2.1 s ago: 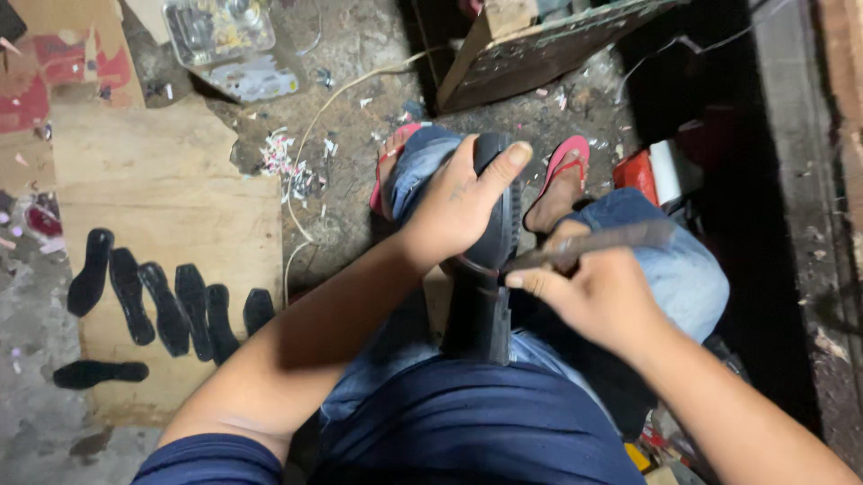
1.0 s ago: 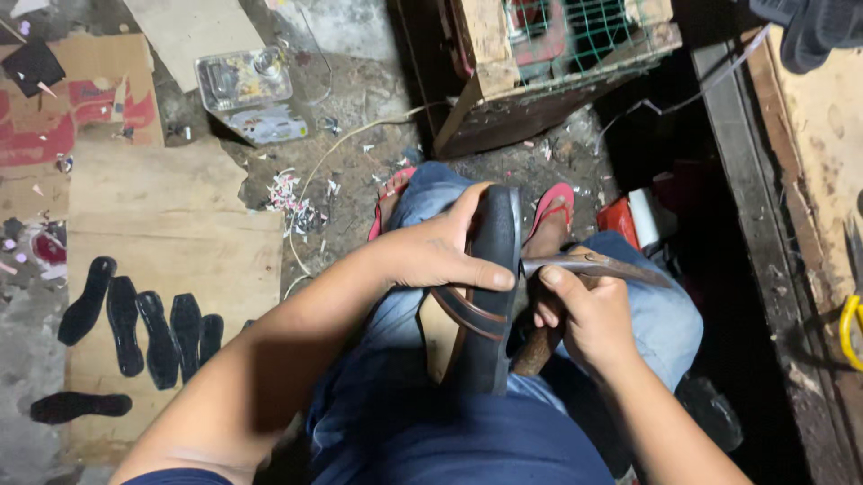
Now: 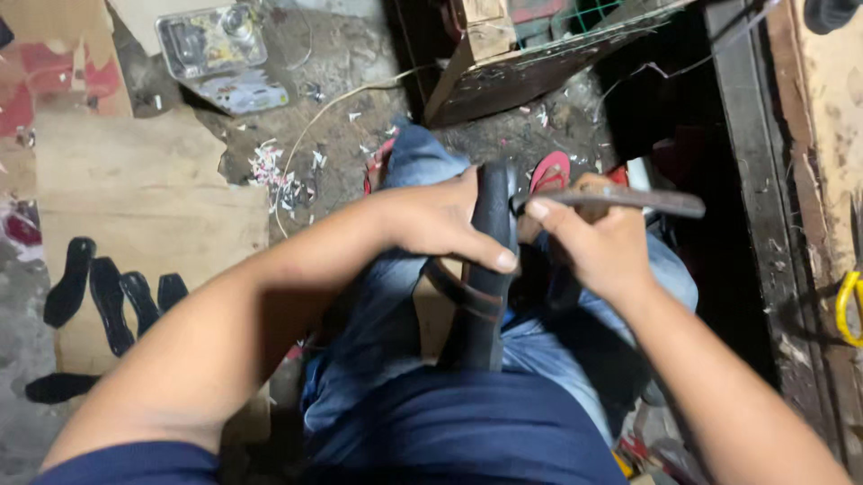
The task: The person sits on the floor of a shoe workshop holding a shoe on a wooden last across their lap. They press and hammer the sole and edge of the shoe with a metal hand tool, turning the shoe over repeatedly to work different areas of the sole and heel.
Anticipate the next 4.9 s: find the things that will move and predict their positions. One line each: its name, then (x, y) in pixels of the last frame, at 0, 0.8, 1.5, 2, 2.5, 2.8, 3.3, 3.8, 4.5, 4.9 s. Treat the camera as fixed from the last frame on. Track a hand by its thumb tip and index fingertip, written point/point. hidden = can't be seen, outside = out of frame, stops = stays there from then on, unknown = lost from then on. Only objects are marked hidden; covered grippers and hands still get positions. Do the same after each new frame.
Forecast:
black shoe on a wooden last: (479, 280) (480, 292) (534, 333) (518, 324) (493, 338) (432, 319) (439, 196) (448, 185) (519, 220) (543, 278)
cobbler's hammer with wooden handle: (601, 201) (586, 305) (709, 392) (657, 434) (659, 416) (543, 440) (557, 328) (567, 317) (620, 356) (665, 350)
left hand: (500, 271)/(502, 232) (518, 283)/(508, 197) (536, 400)/(523, 282) (527, 365)/(571, 291) (515, 423)/(540, 321) (397, 276)/(447, 264) (451, 216)/(458, 194) (457, 223)/(451, 186) (462, 198)/(472, 149) (542, 196)/(513, 184)
right hand: (545, 211)/(555, 221) (545, 323)/(547, 309) (595, 365)/(596, 331) (575, 387)/(592, 370) (554, 409)/(561, 398) (448, 438)/(473, 421) (490, 329)/(499, 325) (489, 315)/(507, 319) (552, 362)/(606, 317) (629, 350)/(628, 346)

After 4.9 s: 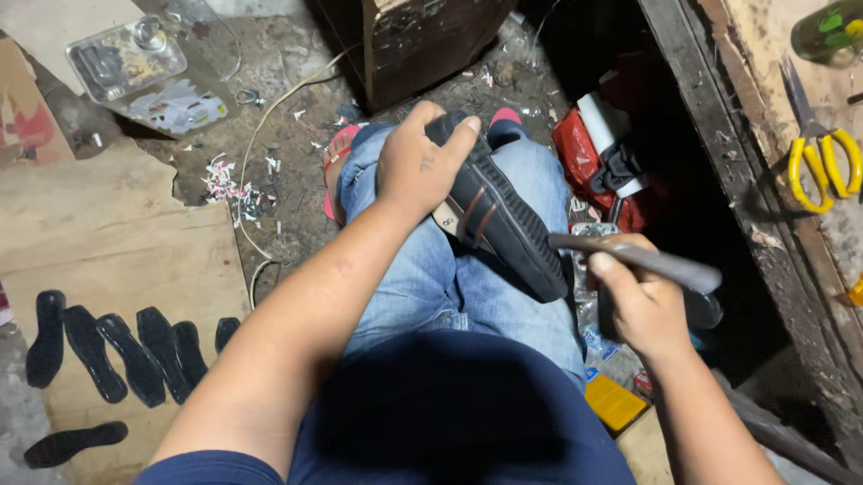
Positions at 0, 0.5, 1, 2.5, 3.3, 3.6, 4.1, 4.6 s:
black shoe on a wooden last: (496, 216) (497, 211) (492, 210) (503, 209) (485, 193) (487, 178) (489, 180) (499, 177)
cobbler's hammer with wooden handle: (626, 256) (621, 219) (623, 264) (589, 163) (582, 231) (800, 325) (732, 323) (550, 228)
left hand: (474, 131)/(447, 130) (486, 114)/(453, 117) (486, 112)/(446, 112) (491, 113)/(455, 127) (436, 180)/(412, 148) (439, 170)/(412, 145) (437, 159)/(418, 141) (444, 155)/(418, 130)
right hand: (592, 264)/(592, 262) (566, 243)/(585, 245) (579, 269)/(592, 275) (535, 177)/(557, 181) (547, 280)/(552, 270) (766, 343)/(721, 308) (552, 287)/(553, 266) (555, 283)/(581, 277)

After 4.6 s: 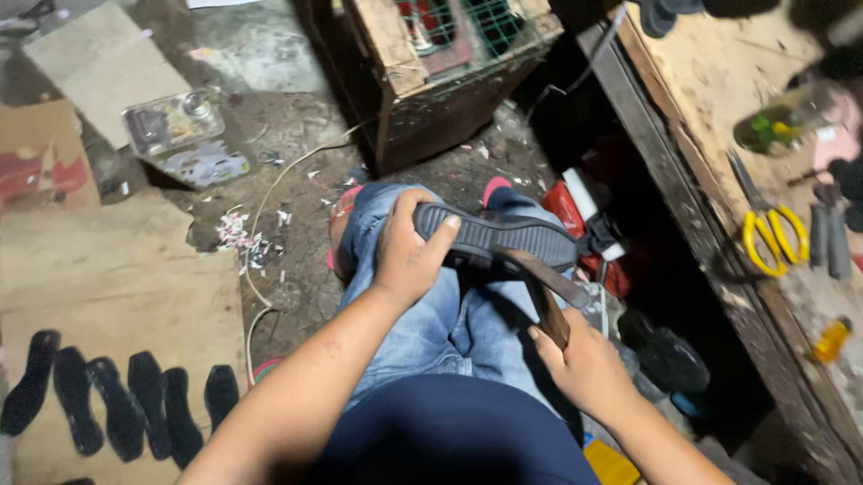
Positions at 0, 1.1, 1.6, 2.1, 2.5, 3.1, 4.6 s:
cobbler's hammer with wooden handle: (542, 288) (553, 306) outside outside (813, 454) (720, 293) (564, 232)
left hand: (449, 219)/(427, 197) (471, 238)/(477, 227) (502, 252)/(526, 222) (504, 259)/(558, 243) (496, 260)/(558, 242) (493, 266)/(558, 238) (453, 219)/(429, 184)
right hand: (547, 340)/(572, 335) (581, 346)/(602, 339) (590, 376)/(591, 369) (598, 369)/(612, 367) (652, 357)/(656, 356) (634, 332)/(631, 338) (557, 319)/(569, 306)

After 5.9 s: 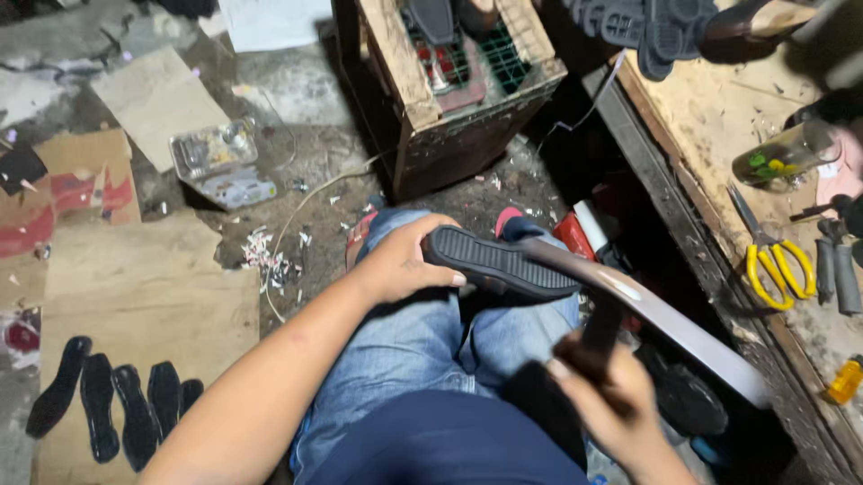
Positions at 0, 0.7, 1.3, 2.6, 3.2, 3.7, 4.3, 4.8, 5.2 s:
black shoe on a wooden last: (499, 265) (460, 321) (460, 318) (456, 326) (452, 326) (454, 325) (454, 326) (451, 323) (453, 319)
cobbler's hammer with wooden handle: (615, 304) (575, 334) (540, 276) (550, 386) (533, 367) (561, 404) (538, 356) (525, 338) (513, 328)
left hand: (459, 280)/(460, 228) (458, 261)/(457, 259) (464, 257)/(459, 250) (461, 261)/(448, 269) (463, 261)/(451, 268) (461, 262)/(450, 269) (462, 262)/(453, 267) (460, 257)/(449, 262) (442, 230)/(443, 255)
right hand: (563, 372)/(567, 358) (536, 347)/(544, 345) (508, 310)/(536, 307) (513, 371)/(518, 338) (503, 361)/(505, 330) (524, 390)/(534, 383) (500, 352)/(508, 342) (489, 333)/(497, 322) (479, 318)/(486, 305)

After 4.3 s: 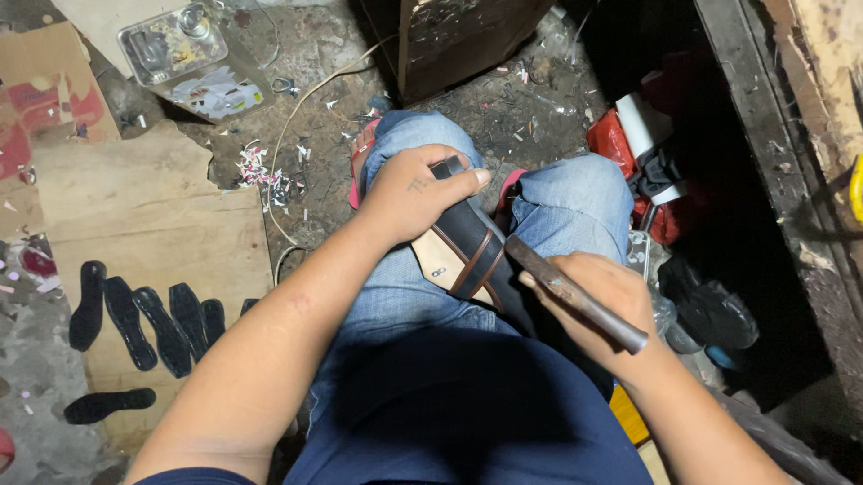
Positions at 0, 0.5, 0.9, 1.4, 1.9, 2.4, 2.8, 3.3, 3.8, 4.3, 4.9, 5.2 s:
black shoe on a wooden last: (472, 256) (469, 251) (471, 245) (472, 250) (471, 249) (480, 254) (480, 255) (480, 254) (470, 238) (483, 251) (518, 274) (500, 261)
cobbler's hammer with wooden handle: (572, 294) (557, 272) (543, 261) (532, 234) (515, 212) (589, 203) (553, 172) (589, 230) (558, 219) (628, 314) (597, 298) (576, 315)
left hand: (483, 180)/(471, 185) (480, 173)/(467, 179) (457, 138)/(459, 169) (459, 138)/(457, 173) (459, 136)/(459, 172) (486, 199)/(463, 165) (490, 194)/(467, 164) (473, 172)/(471, 168) (485, 188)/(462, 155) (474, 181)/(492, 169) (523, 209)/(532, 181) (500, 191)/(512, 171)
right hand: (527, 288)/(536, 276) (514, 266)/(524, 253) (502, 248)/(511, 233) (491, 226)/(502, 215) (480, 214)/(491, 201) (556, 210)/(558, 224) (509, 205)/(539, 216) (555, 228)/(568, 253) (520, 246)/(551, 242) (563, 298)/(596, 299) (542, 268)/(590, 275) (529, 285)/(569, 293)

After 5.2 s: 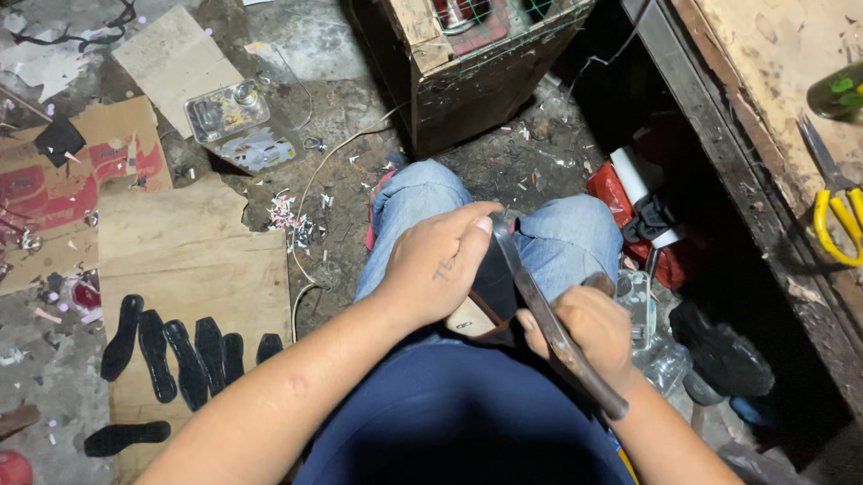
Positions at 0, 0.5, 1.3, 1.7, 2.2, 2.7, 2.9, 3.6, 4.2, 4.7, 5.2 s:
black shoe on a wooden last: (488, 286) (485, 284) (482, 288) (496, 299) (467, 267) (467, 295) (479, 304) (445, 247) (459, 265) (442, 268) (438, 244)
cobbler's hammer with wooden handle: (560, 337) (554, 331) (536, 267) (546, 242) (611, 329) (591, 331) (607, 304) (584, 323) (620, 337) (606, 318) (565, 335)
left hand: (485, 224)/(499, 210) (488, 225)/(503, 212) (471, 224)/(486, 212) (503, 238)/(501, 222) (459, 226)/(471, 157) (480, 265)/(492, 178) (506, 294)/(520, 171) (460, 288)/(483, 200) (481, 305)/(497, 229) (472, 300)/(494, 237) (482, 264)/(468, 202)
right hand: (517, 310)/(552, 316) (511, 295)/(547, 308) (500, 258)/(514, 240) (502, 232)/(523, 215) (558, 327)/(582, 262) (522, 306)/(540, 240) (552, 285)/(575, 214) (520, 311)/(520, 244) (533, 328)/(533, 270) (528, 318)/(523, 269) (506, 299)/(527, 255)

